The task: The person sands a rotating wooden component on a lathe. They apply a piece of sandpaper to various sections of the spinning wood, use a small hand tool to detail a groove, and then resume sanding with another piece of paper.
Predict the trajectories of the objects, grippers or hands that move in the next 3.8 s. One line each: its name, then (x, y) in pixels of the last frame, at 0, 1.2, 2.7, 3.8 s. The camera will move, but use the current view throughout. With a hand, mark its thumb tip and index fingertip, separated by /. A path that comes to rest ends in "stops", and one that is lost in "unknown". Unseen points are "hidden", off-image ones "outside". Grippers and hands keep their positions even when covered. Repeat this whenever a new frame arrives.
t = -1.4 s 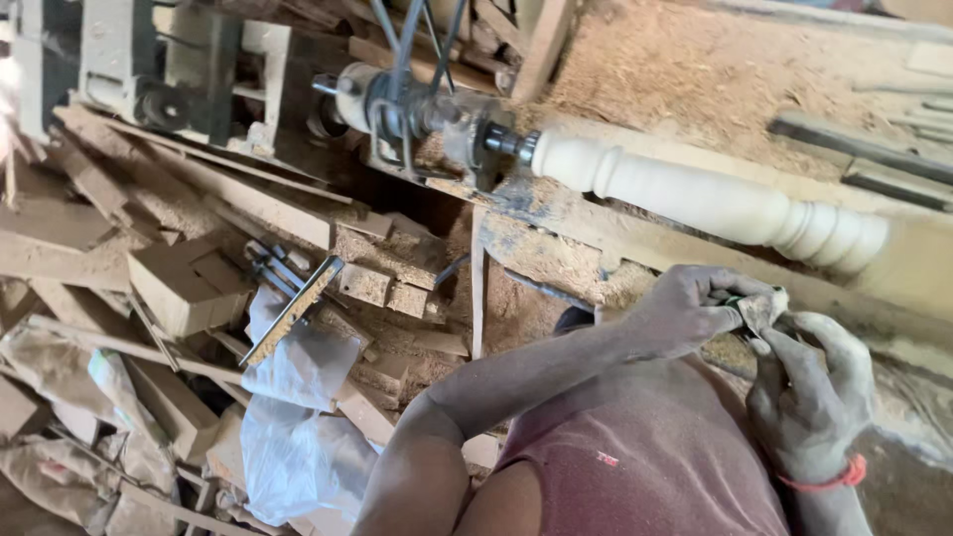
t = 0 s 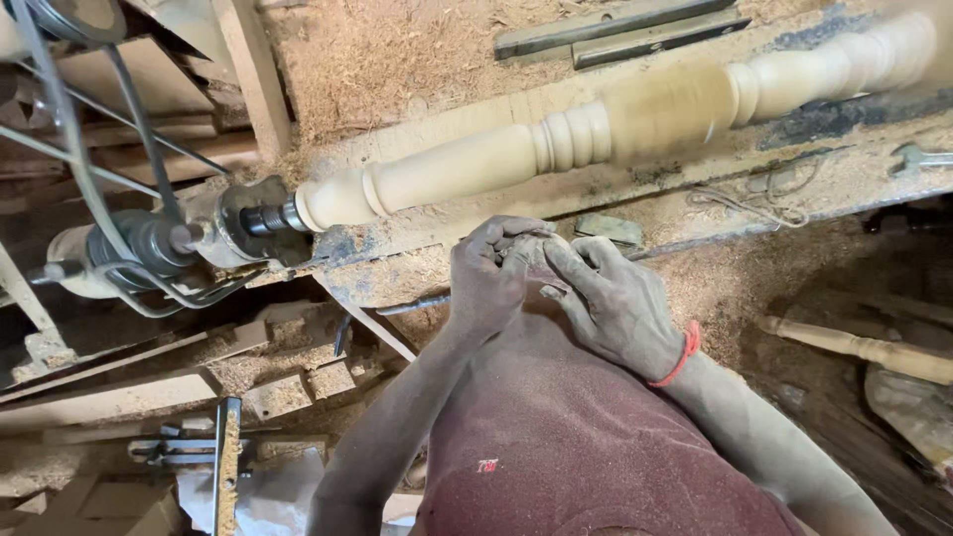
green-backed sandpaper piece: (533, 250) (565, 207) (563, 122) (563, 124)
left hand: (530, 246)/(536, 240) (557, 215)/(577, 194) (566, 118)/(560, 110) (562, 120)/(564, 106)
right hand: (557, 294)/(547, 244) (579, 234)/(584, 211) (566, 170)/(564, 129) (560, 152)/(565, 128)

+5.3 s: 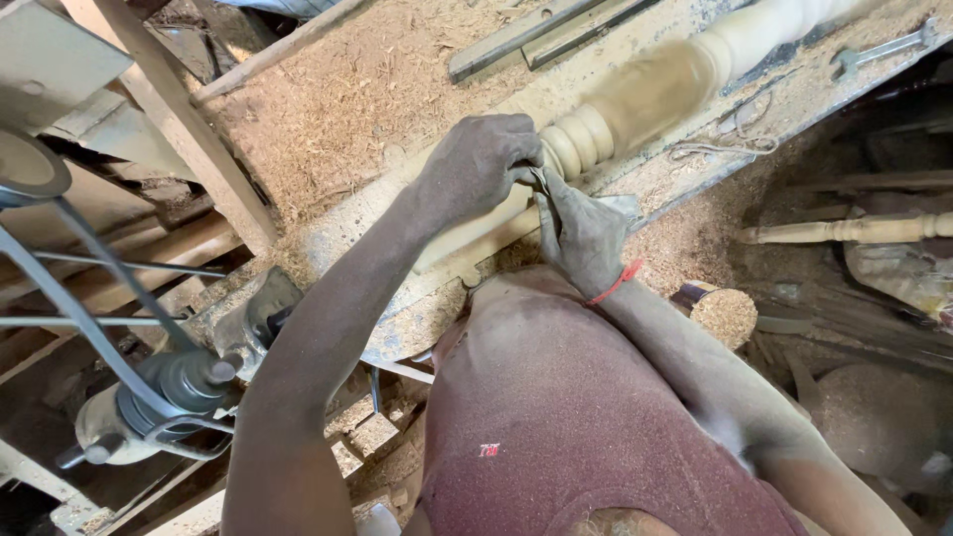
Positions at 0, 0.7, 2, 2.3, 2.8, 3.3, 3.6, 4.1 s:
green-backed sandpaper piece: (535, 174) (538, 175) (554, 170) (540, 173) (542, 173) (588, 154) (575, 169) (566, 169)
left hand: (533, 165)/(526, 166) (521, 159)/(524, 162) (539, 161)/(533, 152) (537, 165)/(524, 161) (532, 163)/(530, 161) (574, 143)/(558, 139) (566, 176)/(557, 153) (557, 164)/(547, 152)
right hand: (540, 195)/(547, 164) (544, 190)/(542, 165) (563, 187)/(552, 161) (550, 189)/(541, 164) (554, 189)/(547, 163) (591, 178)/(577, 155) (578, 192)/(585, 179) (574, 191)/(574, 170)

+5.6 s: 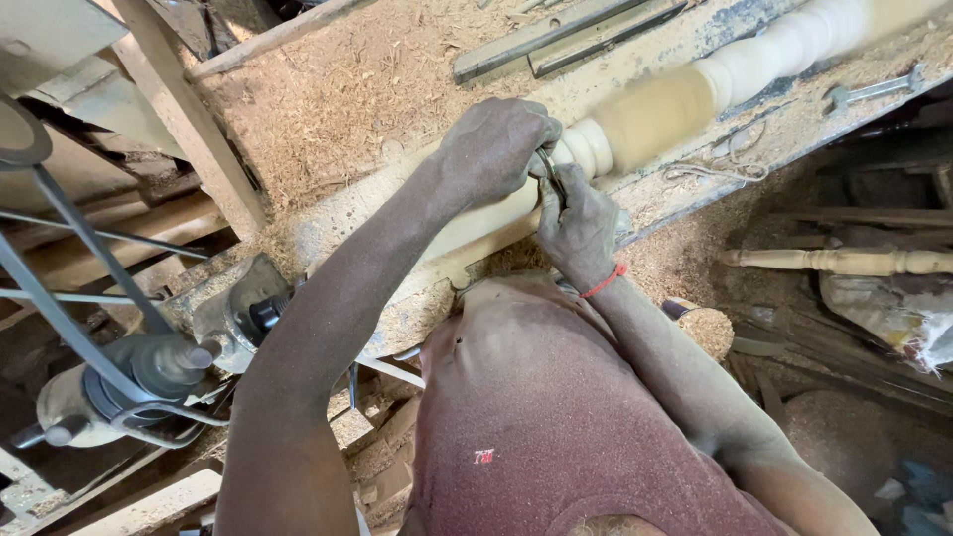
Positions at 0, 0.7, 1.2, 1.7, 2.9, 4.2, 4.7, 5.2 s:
green-backed sandpaper piece: (546, 164) (555, 162) (543, 179) (546, 184) (538, 156) (533, 154) stops
left hand: (524, 151)/(538, 150) (547, 157)/(531, 151) (534, 171)/(533, 170) (519, 172)/(526, 177) (501, 164)/(520, 165) (499, 171)/(512, 163) (497, 170)/(504, 166) (498, 168)/(501, 165)
right hand: (546, 182)/(550, 175) (562, 178)/(563, 169) (556, 212)/(551, 179) (558, 212)/(547, 175) (561, 196)/(540, 158) (556, 174)/(535, 158) (564, 173)/(553, 162) (564, 178)/(560, 166)

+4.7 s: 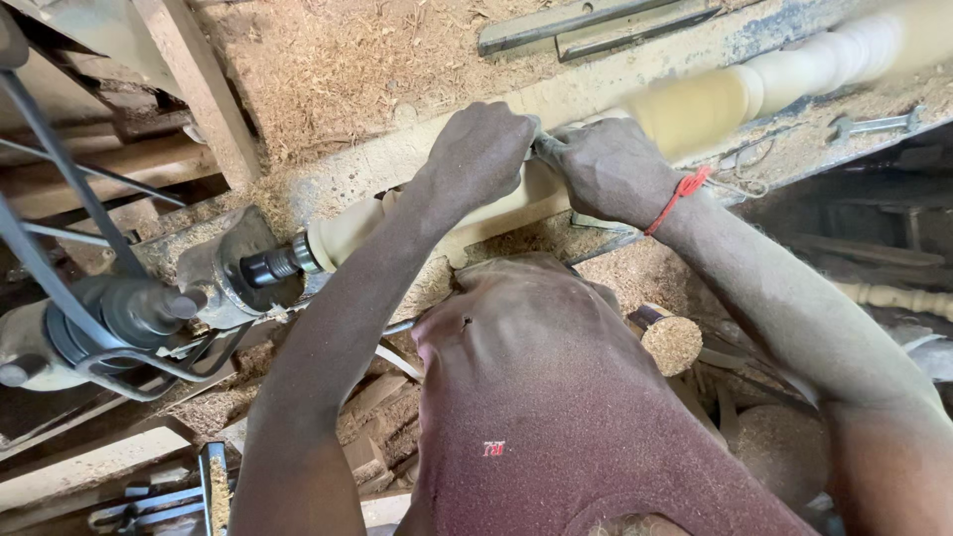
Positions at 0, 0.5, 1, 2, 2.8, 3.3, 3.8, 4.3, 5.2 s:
green-backed sandpaper piece: (542, 144) (538, 144) (533, 159) (530, 281) (530, 329) (534, 308) (514, 285) (500, 239) (511, 175)
left hand: (504, 151)/(511, 148) (506, 149)/(508, 146) (518, 155)/(535, 139) (524, 283)/(539, 257) (517, 331)/(510, 293) (497, 309)/(483, 269) (491, 281)/(469, 277) (497, 203)/(518, 171) (515, 150)/(520, 144)
right hand: (570, 165)/(560, 152) (569, 169)/(567, 157) (565, 182)/(548, 157) (567, 285)/(565, 283) (575, 323)/(576, 325) (585, 315)/(590, 306) (561, 311)/(553, 290) (518, 308)/(523, 278) (468, 265)/(479, 190)

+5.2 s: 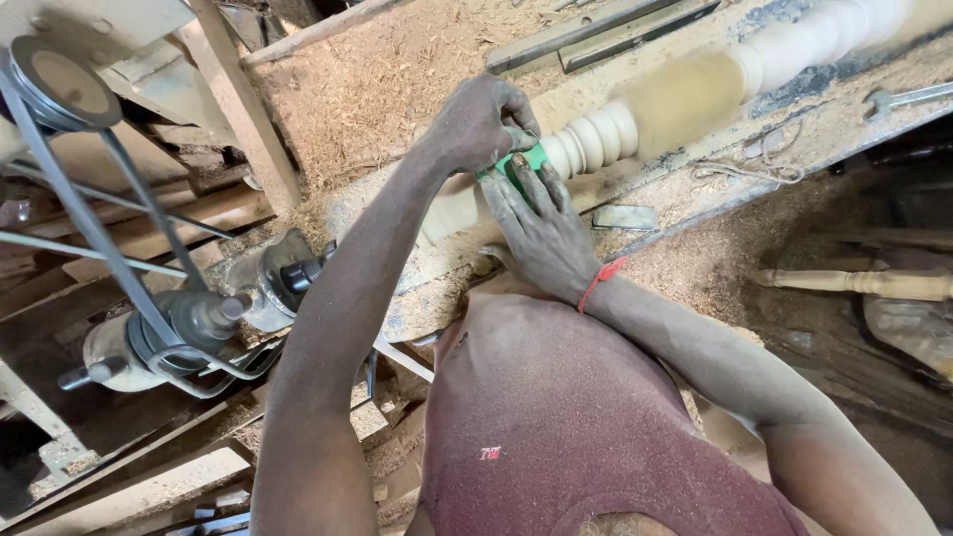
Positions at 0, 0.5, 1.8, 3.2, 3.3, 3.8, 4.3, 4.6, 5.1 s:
green-backed sandpaper piece: (520, 162) (539, 147) (445, 317) (455, 337) (455, 338) (528, 261) (546, 243) (565, 197) (536, 142)
left hand: (522, 142)/(526, 136) (521, 127)/(527, 125) (533, 138)/(507, 97) (460, 341)/(446, 324) (462, 338)/(441, 321) (533, 278)/(500, 231) (533, 222)/(527, 211) (540, 185)/(542, 147) (506, 137)/(510, 140)
right hand: (486, 253)/(491, 179) (478, 222)/(482, 155) (479, 196)/(482, 172) (579, 303)/(571, 286) (578, 304)/(570, 287) (546, 328)/(540, 269) (570, 286)/(549, 244) (555, 252)/(560, 196) (521, 200)/(518, 153)

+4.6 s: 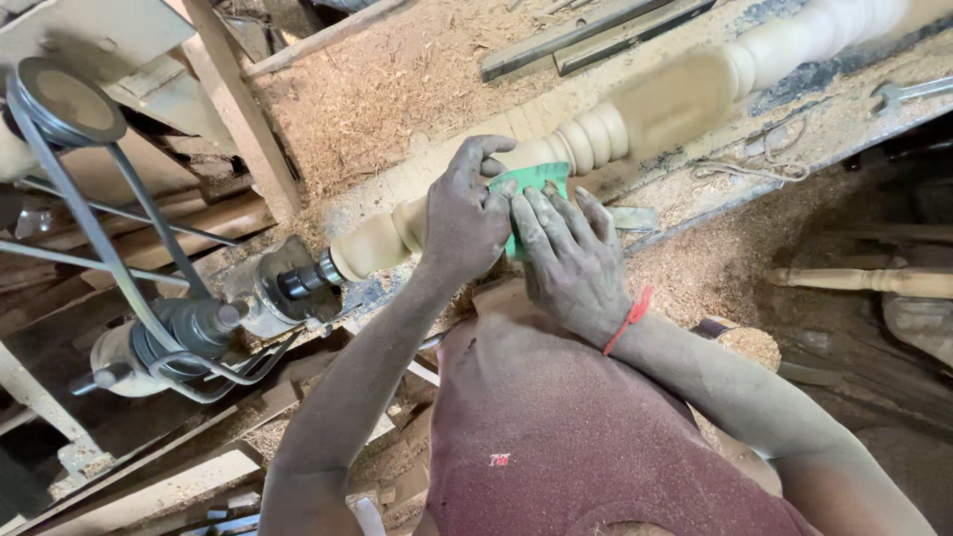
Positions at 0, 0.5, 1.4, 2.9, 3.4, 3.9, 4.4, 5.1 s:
green-backed sandpaper piece: (530, 197) (506, 143) (526, 125) hidden hidden hidden (519, 126) (511, 132)
left hand: (505, 185)/(506, 148) (477, 141)/(482, 142) (526, 103)/(491, 127) (522, 88)/(502, 108) (520, 88)/(498, 120) (516, 92)/(495, 124) (518, 91)/(497, 123) (506, 99)/(485, 124)
right hand: (524, 251)/(522, 196) (493, 201)/(486, 156) (460, 190)/(469, 131) (470, 172)/(472, 163) (466, 170)/(472, 162) (464, 177)/(462, 160) (464, 174)/(467, 165) (453, 181)/(453, 164)

